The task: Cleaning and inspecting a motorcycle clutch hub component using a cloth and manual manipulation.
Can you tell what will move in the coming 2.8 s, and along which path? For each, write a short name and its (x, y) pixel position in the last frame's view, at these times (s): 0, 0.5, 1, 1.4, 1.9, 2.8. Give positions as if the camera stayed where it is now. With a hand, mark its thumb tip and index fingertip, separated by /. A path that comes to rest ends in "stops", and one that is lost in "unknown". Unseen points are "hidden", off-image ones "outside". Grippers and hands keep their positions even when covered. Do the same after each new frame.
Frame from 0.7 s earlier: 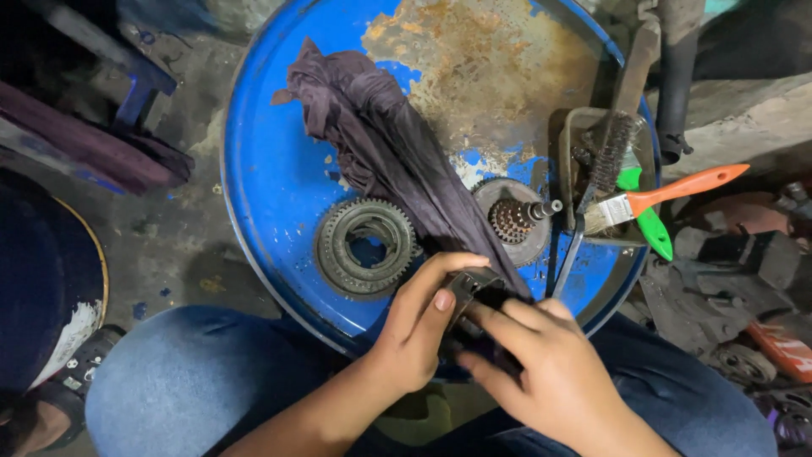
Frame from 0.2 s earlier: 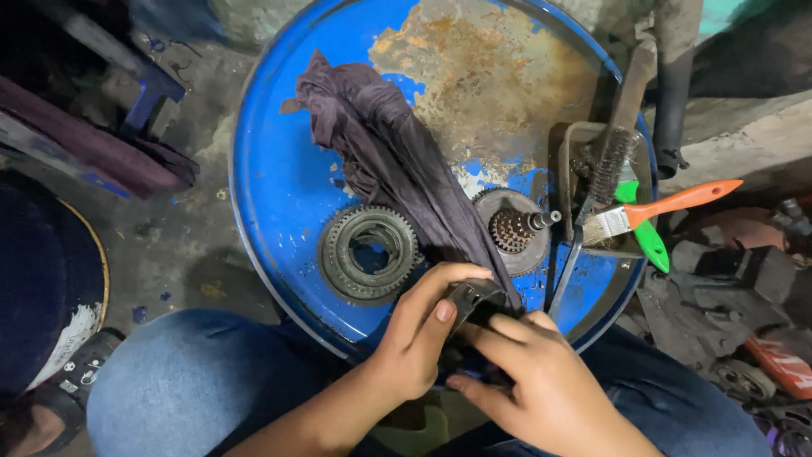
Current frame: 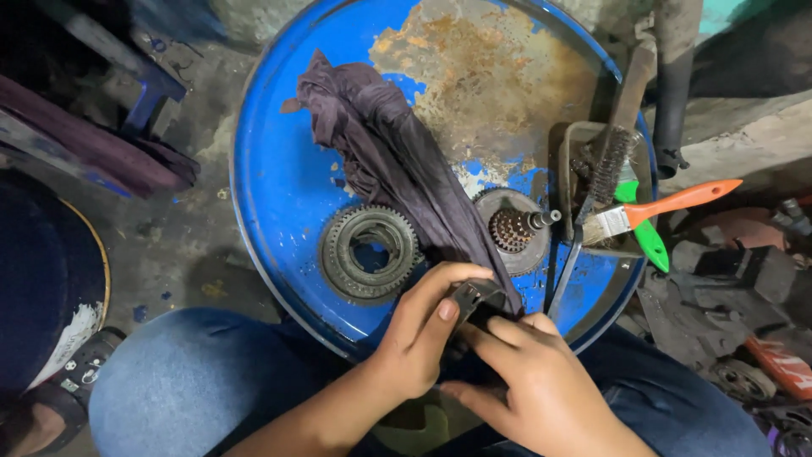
right hand: (448, 386)/(452, 323) (456, 373)/(464, 311) (448, 390)/(450, 324) (453, 382)/(464, 310) (452, 387)/(454, 322) (455, 372)/(459, 312)

